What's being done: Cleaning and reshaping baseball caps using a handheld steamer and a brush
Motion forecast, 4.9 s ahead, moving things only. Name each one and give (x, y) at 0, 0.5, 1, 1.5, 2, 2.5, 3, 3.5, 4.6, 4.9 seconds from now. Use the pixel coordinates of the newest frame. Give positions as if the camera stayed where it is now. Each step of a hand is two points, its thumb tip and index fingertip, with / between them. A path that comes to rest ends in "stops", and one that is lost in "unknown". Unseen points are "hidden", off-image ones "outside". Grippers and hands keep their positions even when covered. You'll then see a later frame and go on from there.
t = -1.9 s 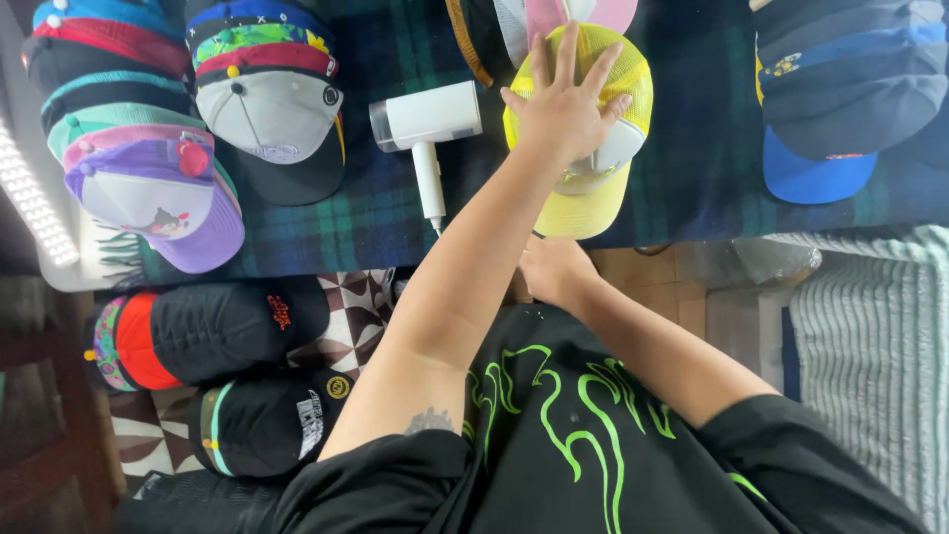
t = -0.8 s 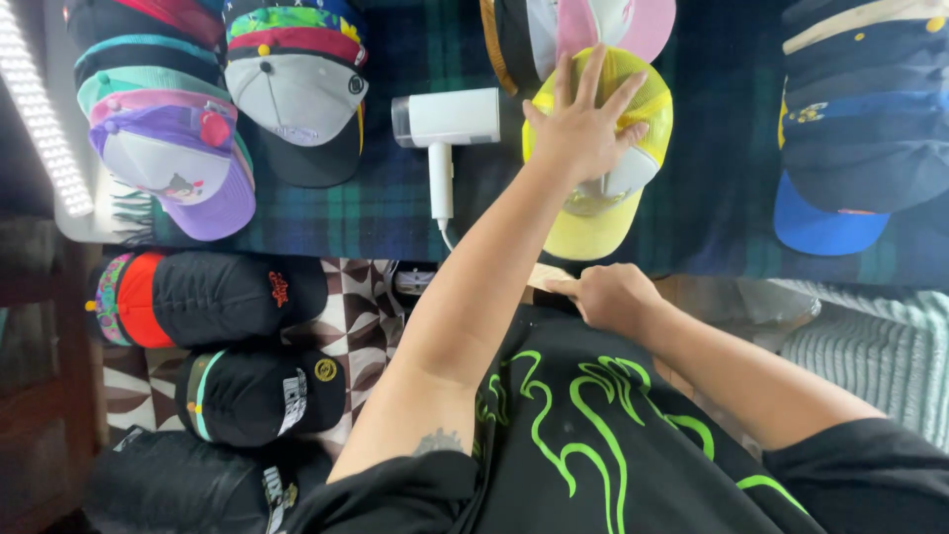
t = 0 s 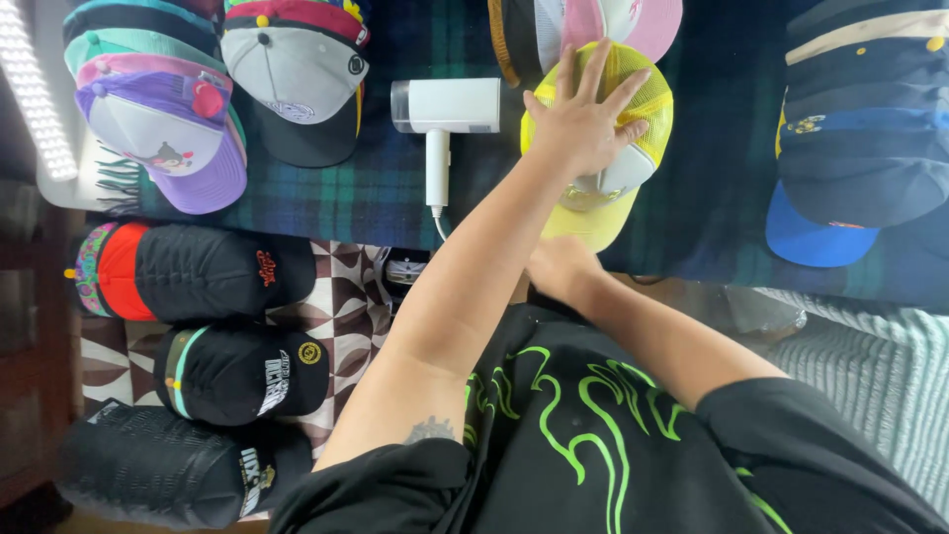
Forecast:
wooden brush: (548, 270) (536, 262) (540, 265) (587, 246) (669, 265) (716, 139) (623, 321) (561, 280) (698, 173) (676, 125)
left hand: (644, 124)/(646, 63) (646, 125)/(645, 65) (647, 120)/(647, 63) (645, 120)/(647, 67) (644, 123)/(643, 66) (645, 121)/(645, 68) (645, 119)/(643, 67) (639, 122)/(642, 66) (538, 128)/(533, 87) (545, 210)/(520, 175)
right hand: (533, 260)/(541, 269) (553, 264)/(525, 255) (562, 289)/(531, 272) (608, 273)/(576, 244) (678, 292)/(672, 264) (706, 159)/(734, 129) (618, 357)/(633, 320) (551, 315)/(559, 284) (685, 217)/(703, 179) (675, 175)/(676, 165)

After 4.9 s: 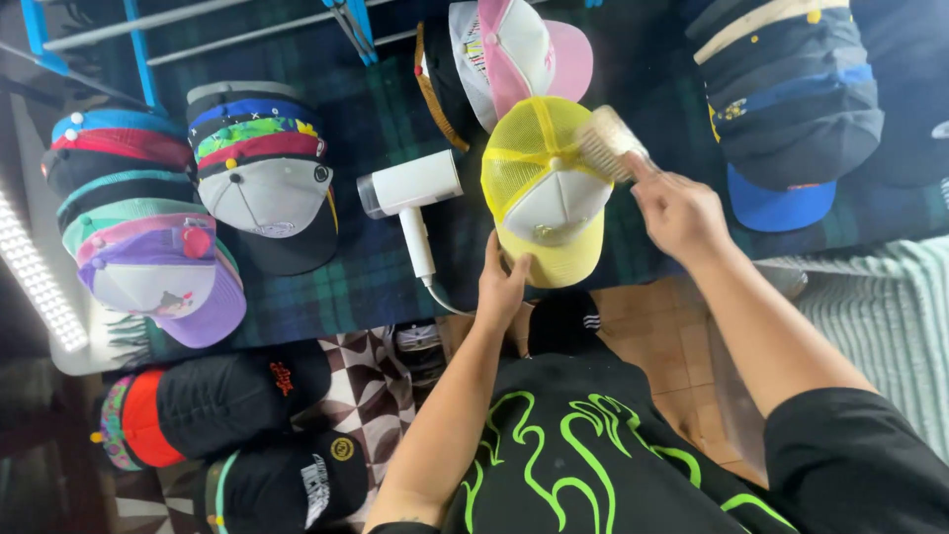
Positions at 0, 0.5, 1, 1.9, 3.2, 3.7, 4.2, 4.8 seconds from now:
wooden brush: (618, 150) (585, 68) (604, 142) (629, 241) (561, 255) (569, 225) (502, 244) (714, 187)
left hand: (527, 254)/(495, 228) (526, 258)/(498, 236) (523, 259)/(509, 245) (529, 258)/(491, 227) (533, 257)/(490, 225) (533, 261)/(492, 228) (532, 263)/(500, 238) (526, 266)/(497, 237)
right hand: (633, 192)/(630, 183) (632, 108)/(598, 96) (517, 242)/(516, 246) (655, 264)/(646, 235) (606, 274)/(571, 265) (610, 238)/(590, 227) (540, 265)/(511, 254) (728, 235)/(719, 207)

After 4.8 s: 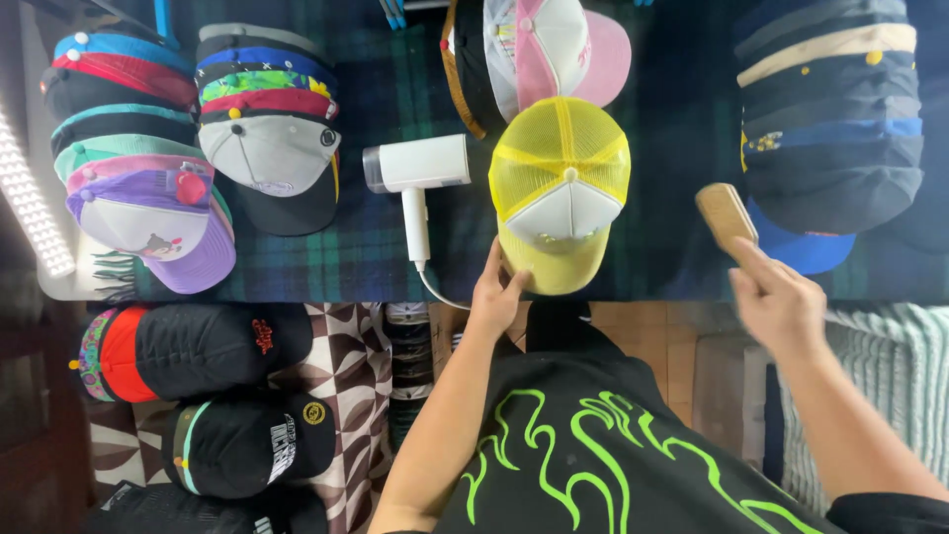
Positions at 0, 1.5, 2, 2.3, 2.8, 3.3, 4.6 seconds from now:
wooden brush: (733, 227) (517, 107) (625, 333) (633, 192) (608, 328) (626, 135) (614, 269)
right hand: (738, 278)/(734, 249) (537, 94)/(524, 96) (650, 365)/(644, 334) (632, 237)/(640, 204) (635, 348)/(629, 320) (636, 172)/(640, 140) (667, 295)/(643, 284)

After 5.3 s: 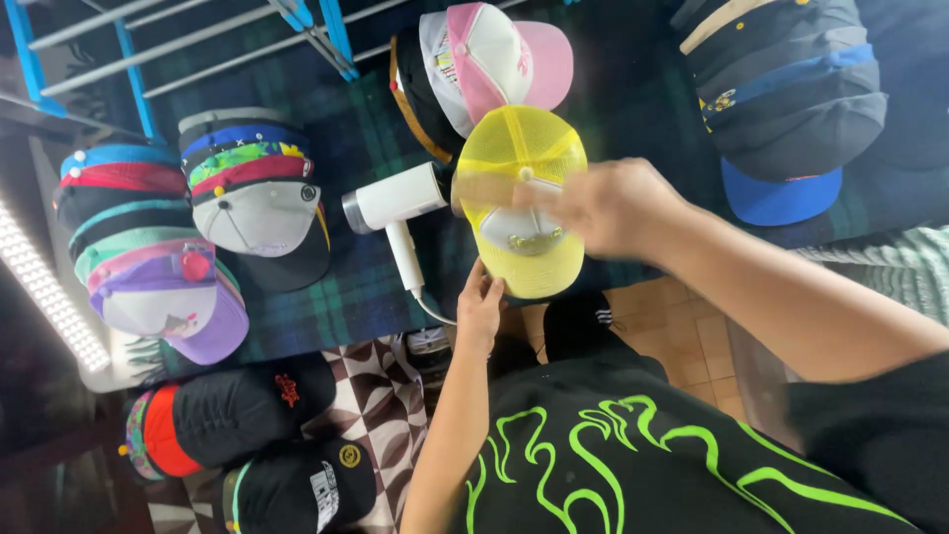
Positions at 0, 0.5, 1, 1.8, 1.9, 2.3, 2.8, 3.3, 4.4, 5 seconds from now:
wooden brush: (501, 193) (488, 265) (495, 95) (599, 184) (599, 168) (551, 354) (533, 276) (730, 194) (489, 241) (609, 174)
left hand: (501, 279)/(481, 255) (500, 277)/(500, 268) (502, 277)/(482, 249) (503, 275)/(472, 238) (502, 275)/(471, 238) (504, 274)/(475, 236) (501, 275)/(474, 235) (499, 278)/(475, 236) (505, 277)/(479, 249) (503, 278)/(475, 251)
right hand: (553, 195)/(543, 185) (517, 235)/(508, 252) (512, 97)/(491, 91) (602, 225)/(612, 199) (603, 202)/(614, 179) (558, 390)/(562, 364) (504, 331)/(529, 293) (727, 252)/(703, 240) (532, 228)/(499, 235) (636, 209)/(632, 173)

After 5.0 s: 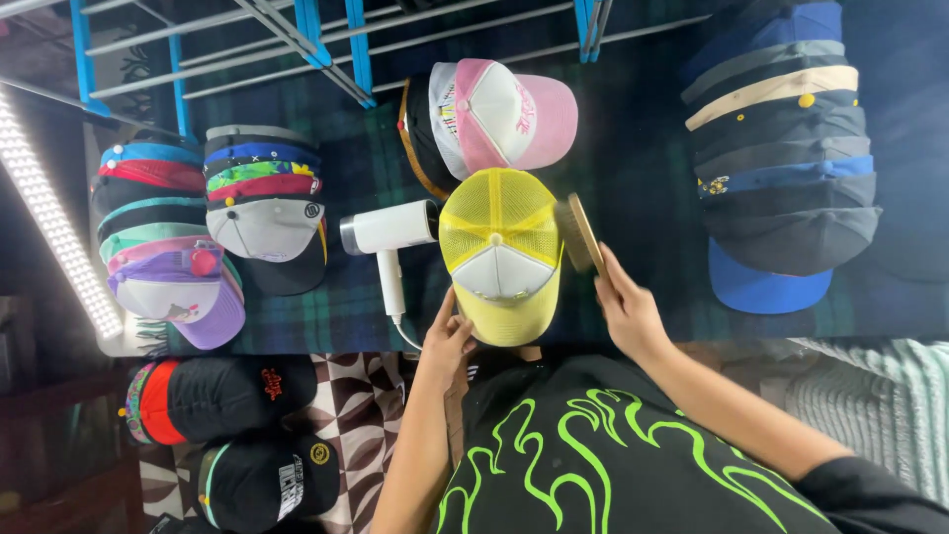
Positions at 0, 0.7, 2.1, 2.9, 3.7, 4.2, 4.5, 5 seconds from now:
wooden brush: (584, 242) (609, 248) (626, 277) stops
white handheld steamer: (389, 239) (389, 241) (650, 212) (593, 292) (566, 283) (568, 275) (595, 231) (494, 137)
left hand: (470, 323)/(450, 292) (421, 287)/(377, 277) (633, 343)/(616, 309) (500, 305)/(460, 246) (494, 301)/(463, 247) (497, 299)/(462, 249) (503, 300)/(459, 251) (488, 335)/(446, 292)
right hand: (600, 283)/(600, 250) (627, 264)/(631, 261) (611, 271)/(613, 263) (580, 337)/(593, 334) (555, 322)/(565, 343) (568, 291)/(589, 270) (611, 252)/(617, 196) (503, 199)/(547, 150)

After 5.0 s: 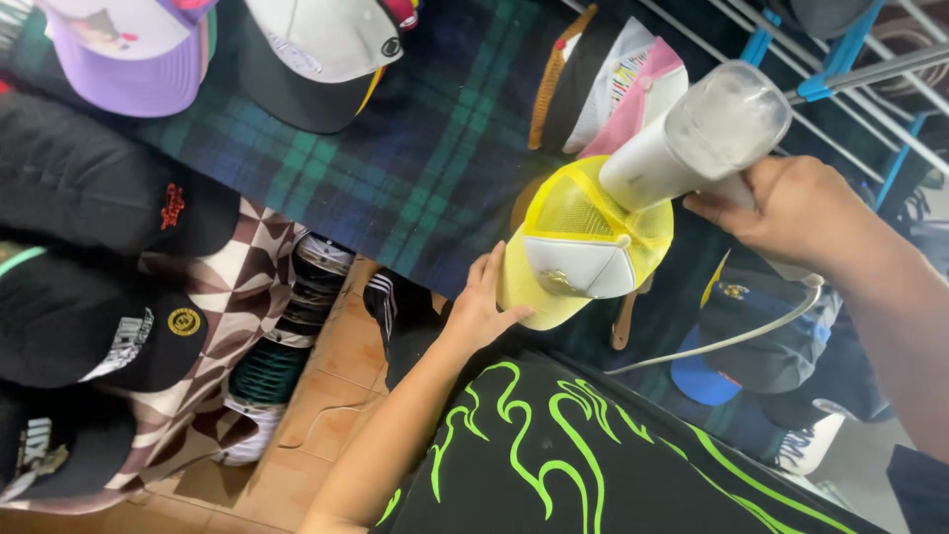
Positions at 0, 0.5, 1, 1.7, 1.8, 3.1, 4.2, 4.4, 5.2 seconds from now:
white handheld steamer: (697, 145) (572, 218) (452, 264) (518, 119) (553, 101) (701, 270) (615, 365) (567, 375) (629, 355)
left hand: (529, 311)/(500, 243) (521, 312)/(497, 247) (522, 308)/(504, 262) (521, 307)/(498, 248) (521, 308)/(497, 249) (535, 318)/(503, 261) (516, 276)/(507, 264) (510, 268)/(505, 260) (505, 261)/(504, 262)
right hand: (688, 212)/(739, 195) (644, 250)/(609, 183) (514, 274)/(505, 248) (530, 116)/(557, 87) (567, 97)/(576, 65) (693, 307)/(696, 295) (587, 387)/(594, 380) (535, 401)/(562, 402) (590, 374)/(610, 376)

